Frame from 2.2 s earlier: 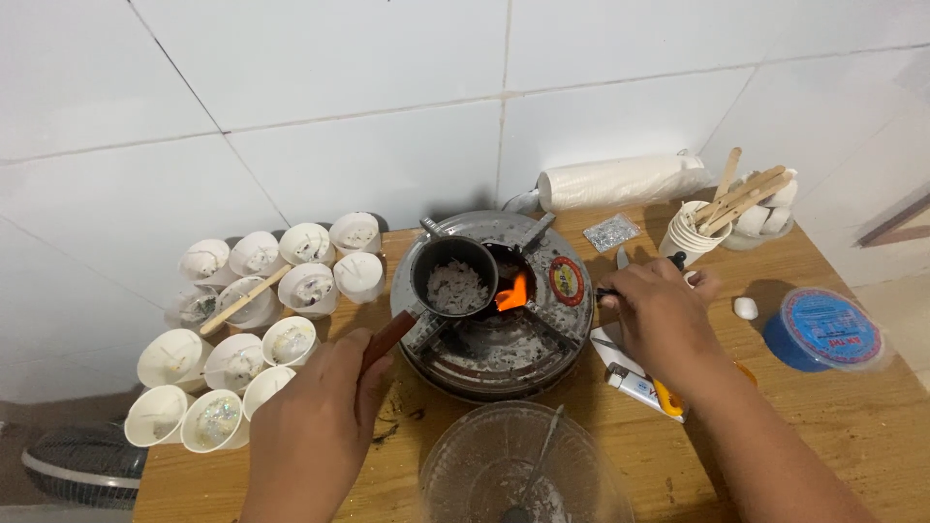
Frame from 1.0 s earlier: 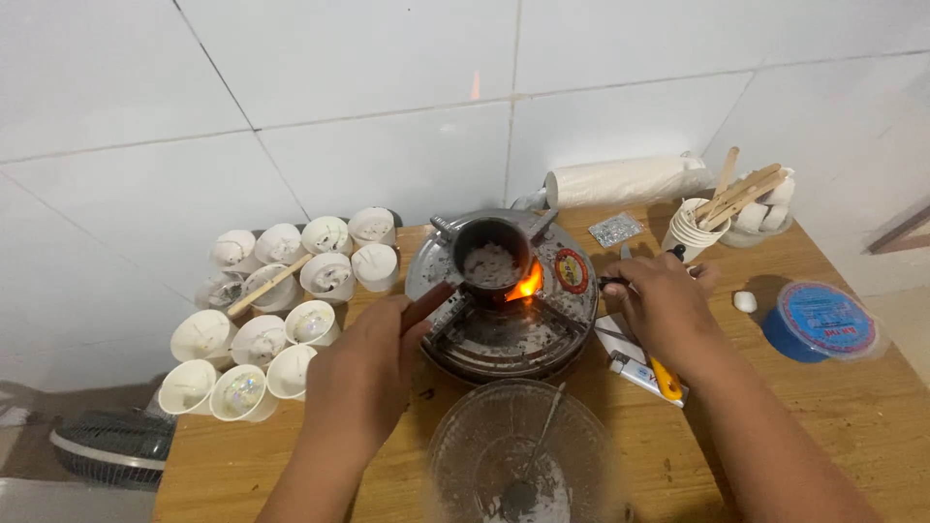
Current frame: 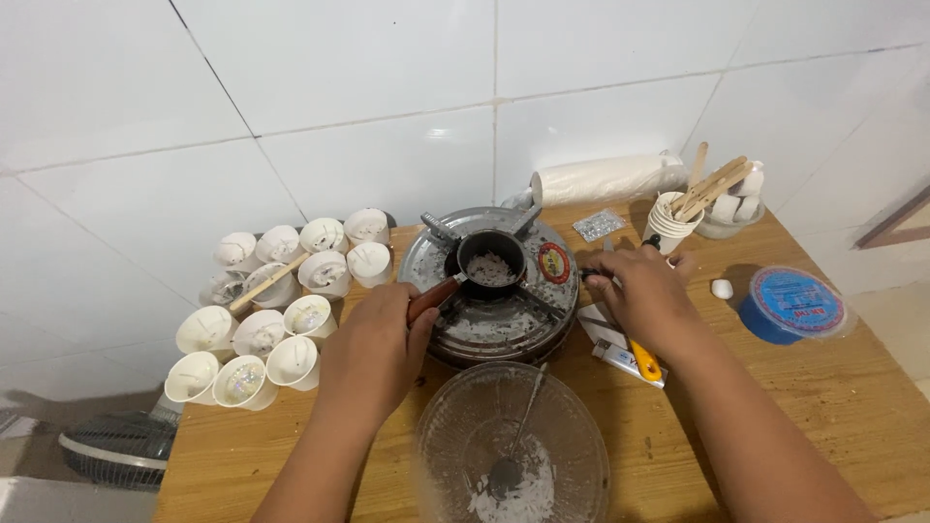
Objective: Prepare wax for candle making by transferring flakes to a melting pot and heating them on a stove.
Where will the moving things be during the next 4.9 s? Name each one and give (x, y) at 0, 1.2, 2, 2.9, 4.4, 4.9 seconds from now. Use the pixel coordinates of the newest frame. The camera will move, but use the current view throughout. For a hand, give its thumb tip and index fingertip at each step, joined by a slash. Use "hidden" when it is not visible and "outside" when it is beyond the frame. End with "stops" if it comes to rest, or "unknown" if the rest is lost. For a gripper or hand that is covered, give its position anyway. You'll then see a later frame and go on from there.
metal spoon: (523, 421) (523, 421) (523, 421) (523, 421) (523, 421) (512, 470)
knife with yellow handle: (642, 356) (642, 356) (640, 327) (652, 315) (648, 328) (648, 328)
scissors with orange handles: hidden (656, 385) (656, 385) (676, 378) hidden hidden
left hand: (436, 313)/(415, 304) (428, 337)/(399, 293) (412, 335)/(386, 304) (409, 332)/(389, 303) (410, 333)/(386, 304) (412, 430)/(414, 393)
right hand: (589, 277)/(586, 270) (703, 328)/(712, 338) (659, 335)/(669, 333) (670, 344)/(681, 330) (534, 371)/(555, 354) (509, 451)/(509, 432)

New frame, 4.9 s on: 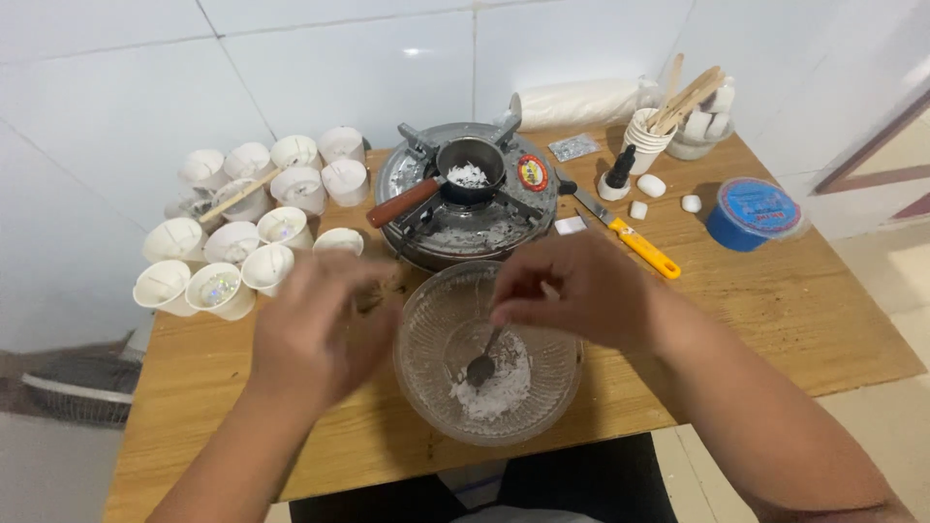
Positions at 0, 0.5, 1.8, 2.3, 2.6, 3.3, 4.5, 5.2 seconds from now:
metal spoon: (493, 340) (481, 313) (506, 306) (524, 282) (534, 268) (539, 125) (493, 158) (506, 154)
clear plastic bowl of wax flakes: (488, 352) (488, 353) (505, 353) (512, 353) stops
left hand: (394, 309)/(396, 271) (420, 359)/(418, 305) (426, 336)/(441, 288) (429, 334)/(460, 276) (436, 309)/(445, 276) (371, 196)/(368, 173) (402, 216)/(396, 196) (406, 217)/(399, 192)
right hand: (490, 318)/(490, 304) (515, 289)/(496, 298) (544, 296)/(508, 299) (524, 305)/(503, 294) (589, 239)/(556, 256) (578, 113)/(565, 103) (509, 165)/(511, 165) (540, 152)/(546, 159)

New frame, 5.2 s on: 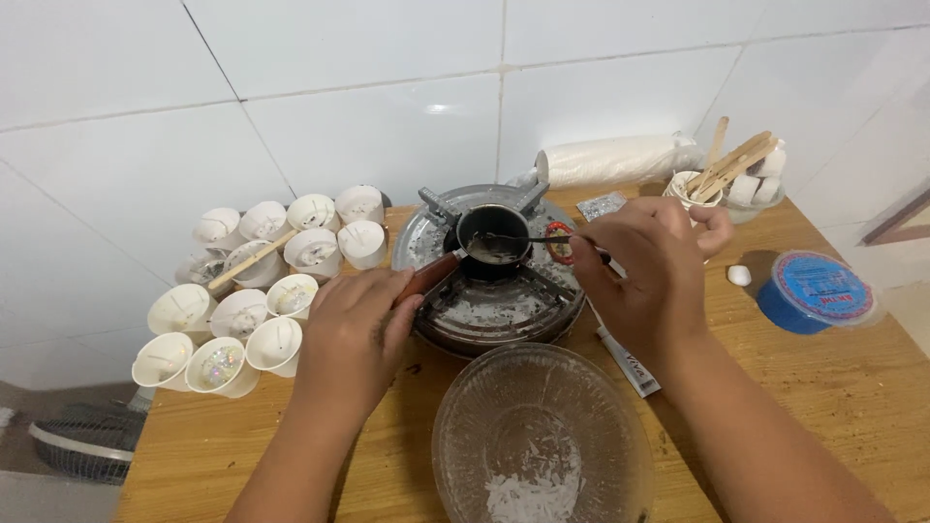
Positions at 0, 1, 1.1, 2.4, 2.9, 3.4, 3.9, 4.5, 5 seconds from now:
metal spoon: (535, 240) (534, 247) (530, 254) (535, 247) (537, 233) (516, 252) (546, 246) (536, 253) (534, 261)
left hand: (422, 298)/(415, 273) (412, 297)/(407, 267) (411, 295)/(404, 264) (394, 288)/(397, 260) stops
right hand: (573, 237)/(580, 244) (544, 252)/(554, 258) (539, 260)/(542, 261) (567, 250)/(573, 285) (589, 223)/(578, 267) (554, 264)/(546, 264) (583, 244)/(574, 245) (569, 252)/(564, 265) (581, 244)/(563, 279)

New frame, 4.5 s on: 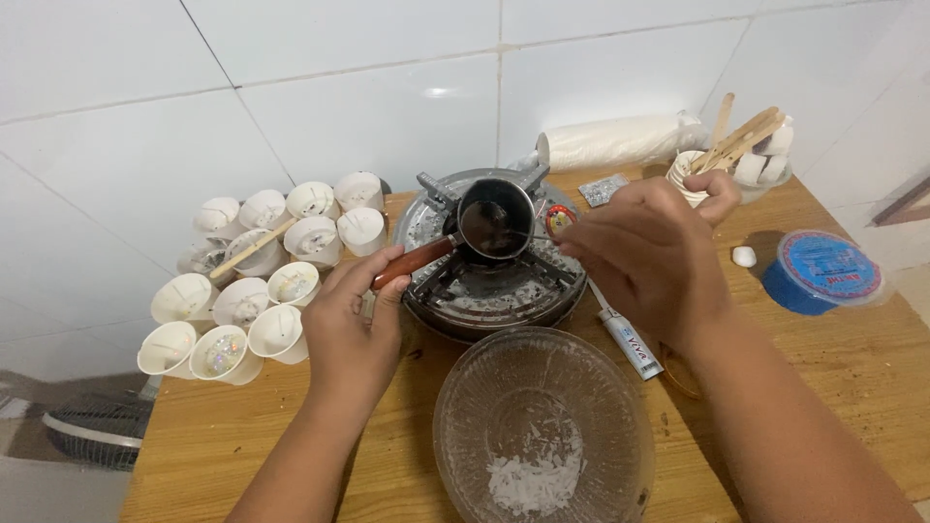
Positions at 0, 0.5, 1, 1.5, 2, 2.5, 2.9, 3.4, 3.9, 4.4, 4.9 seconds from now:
metal spoon: (535, 235) (533, 244) (534, 241) (537, 245) (537, 232) (543, 226) (553, 210) (544, 226) (543, 230) (549, 217) (545, 227)
right hand: (568, 234)/(564, 248) (581, 226)/(563, 261) (574, 244)/(565, 251) (564, 237)/(560, 252) (580, 225)/(569, 248) (579, 214)/(580, 244) (595, 202)/(605, 221) (582, 218)/(587, 229) (575, 231)/(582, 236) (587, 209)/(602, 233) (579, 221)/(585, 234)

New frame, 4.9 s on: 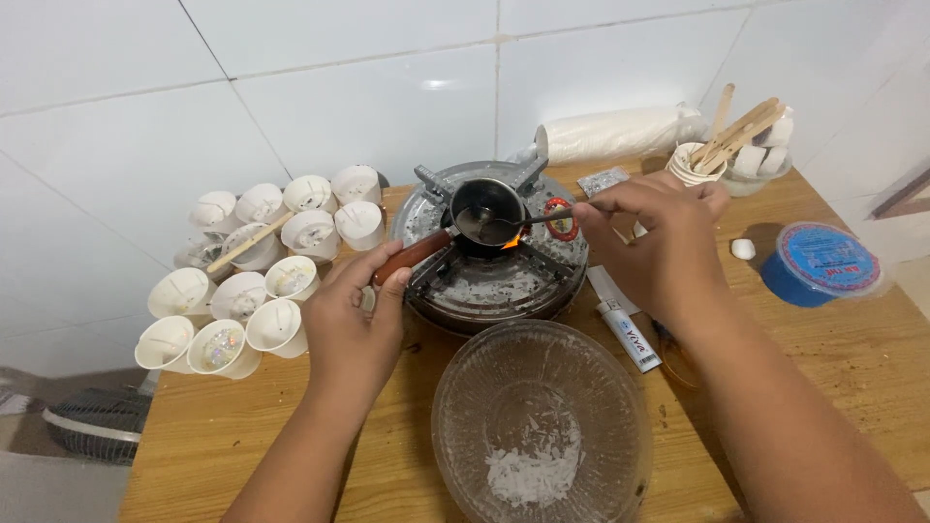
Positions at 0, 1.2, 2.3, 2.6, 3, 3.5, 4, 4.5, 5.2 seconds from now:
small black melting pot with wooden handle: (487, 215) (487, 216) (488, 217) (489, 215) (477, 197) (438, 179) (439, 179) stops
metal spoon: (543, 219) (559, 190) (559, 190) (552, 197) (581, 178) (561, 202) stops
left hand: (403, 270)/(399, 242) (379, 263)/(354, 226) (413, 272)/(400, 265) (415, 272)/(394, 278) (400, 264)/(389, 263) (367, 252)/(349, 251) stops
right hand: (578, 213)/(583, 226) (631, 174)/(622, 195) (639, 164)/(627, 188) (618, 173)/(610, 211) (663, 155)/(644, 181) (628, 174)/(621, 188) (613, 191)/(605, 210) (617, 189)/(609, 209) (615, 183)/(606, 204)

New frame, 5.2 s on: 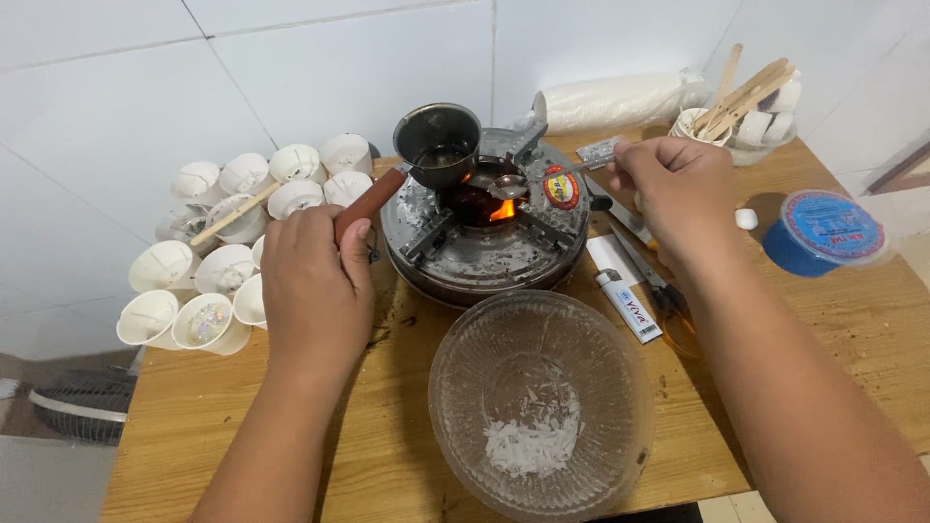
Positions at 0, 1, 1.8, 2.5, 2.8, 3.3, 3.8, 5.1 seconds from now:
small black melting pot with wooden handle: (437, 144) (444, 149) (487, 179) (487, 185) (487, 185) (487, 185) (487, 185) hidden
metal spoon: (558, 174) (558, 172) (548, 158) (540, 183) (538, 192) (532, 186) (554, 156) (567, 267)
clear plastic bowl of wax flakes: (538, 402) (538, 402) (538, 402) (538, 402) (538, 402) (538, 402) (538, 402) (540, 289)
left hand: (362, 221)/(341, 221) (370, 225)/(346, 223) (408, 239)/(390, 245) (409, 242)/(389, 247) (414, 248)/(392, 217) (414, 248)/(387, 208) (392, 267)/(383, 237) (441, 318)/(441, 207)
right hand: (616, 146)/(606, 169) (619, 144)/(615, 168) (605, 145)/(610, 166) (553, 188)/(567, 203) (557, 198)/(577, 218) (556, 180)/(608, 231) (628, 140)/(619, 158) (671, 301)/(660, 268)

